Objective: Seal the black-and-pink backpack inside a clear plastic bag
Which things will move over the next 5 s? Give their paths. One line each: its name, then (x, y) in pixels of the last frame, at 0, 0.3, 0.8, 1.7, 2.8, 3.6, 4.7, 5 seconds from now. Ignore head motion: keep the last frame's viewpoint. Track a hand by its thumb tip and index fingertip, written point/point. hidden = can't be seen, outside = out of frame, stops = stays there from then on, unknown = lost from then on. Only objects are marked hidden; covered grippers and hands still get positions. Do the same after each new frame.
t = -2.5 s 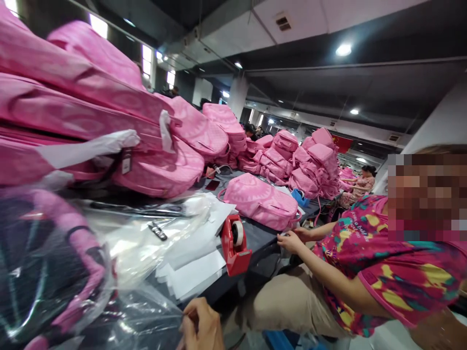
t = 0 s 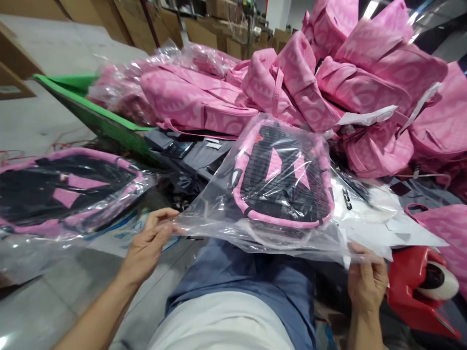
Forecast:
left hand: (174, 223)/(181, 233) (192, 198)/(191, 214) (280, 248)/(270, 237) (276, 229)/(270, 233) (288, 210)/(275, 219) (296, 218)/(275, 220) (288, 212)/(275, 219) (286, 212)/(278, 216)
right hand: (362, 255)/(361, 260) (351, 228)/(350, 233) (356, 229)/(353, 234) (361, 236)/(358, 241) (355, 234)/(347, 241) outside (366, 276)/(361, 291) (311, 249)/(322, 258)

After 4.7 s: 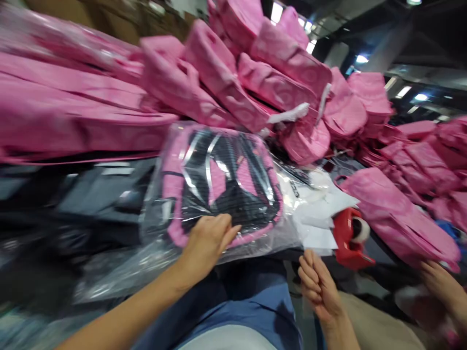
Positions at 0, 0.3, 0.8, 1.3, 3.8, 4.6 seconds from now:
black-and-pink backpack in clear plastic bag: (221, 185) (218, 183) (218, 181) (218, 182) (218, 182) (203, 182)
left hand: (238, 223)/(225, 237) (237, 223)/(228, 232) (238, 224)/(230, 230) (237, 222)/(229, 231) (179, 224)/(174, 236) (179, 222)/(170, 235)
right hand: (313, 252)/(314, 264) (262, 257)/(274, 260) (256, 224)/(258, 225) (254, 224)/(265, 220) (267, 244)/(276, 259) (200, 202)/(207, 199)

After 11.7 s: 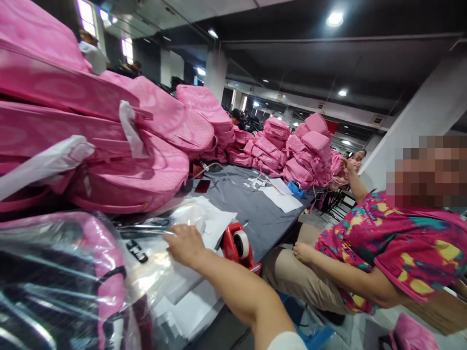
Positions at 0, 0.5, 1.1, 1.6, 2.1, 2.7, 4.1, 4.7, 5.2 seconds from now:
small black thread snips: (152, 228) (152, 228) (159, 232) outside outside outside hidden hidden hidden
right hand: (171, 250)/(169, 241) (161, 248)/(163, 245) (163, 237)/(165, 247) outside outside unknown

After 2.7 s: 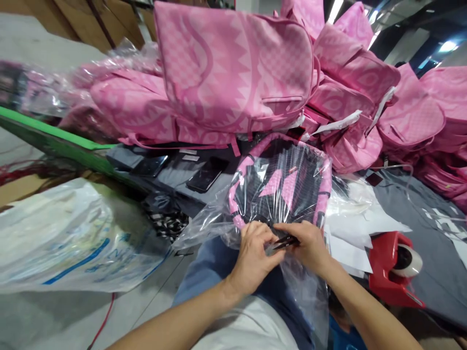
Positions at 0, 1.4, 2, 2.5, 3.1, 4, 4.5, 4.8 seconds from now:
small black thread snips: (285, 241) hidden hidden (313, 236) (262, 222) (242, 226) (245, 223) (246, 224)
left hand: (279, 247)/(276, 249) (280, 250)/(276, 256) (279, 248)/(277, 255) (268, 314)/(280, 304) (243, 231)/(238, 238) (234, 237)/(233, 240) (231, 240)/(229, 247) (229, 239)/(230, 245)
right hand: (288, 240)/(274, 226) (286, 244)/(290, 266) (283, 240)/(290, 261) (284, 245)/(290, 231) (248, 231)/(249, 217) (241, 227)/(231, 218) (244, 225)/(237, 223) (247, 221)/(238, 222)

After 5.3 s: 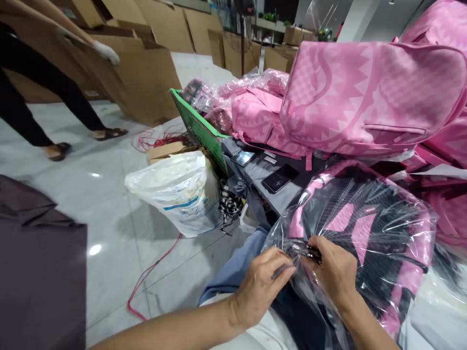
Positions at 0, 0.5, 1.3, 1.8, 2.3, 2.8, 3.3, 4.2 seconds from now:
black-and-pink backpack in clear plastic bag: (359, 238) (357, 239) (354, 238) (349, 233) (351, 233) (351, 234) (354, 239) (360, 242)
small black thread snips: (308, 252) (314, 253) (313, 258) (321, 254) (318, 255) (320, 255) (315, 253) (314, 257)
left hand: (292, 266)/(293, 271) (300, 266)/(290, 253) (291, 268)/(292, 274) (290, 272)/(292, 262) (278, 274)/(275, 257) (258, 271)/(252, 287) (282, 278)/(290, 239) (288, 264)/(294, 272)
right hand: (310, 244)/(309, 248) (315, 252)/(313, 250) (313, 251)/(314, 252) (316, 255)/(318, 254) (319, 252)/(317, 251) (323, 253)/(320, 252) (307, 253)/(315, 255) (307, 249)/(318, 255)

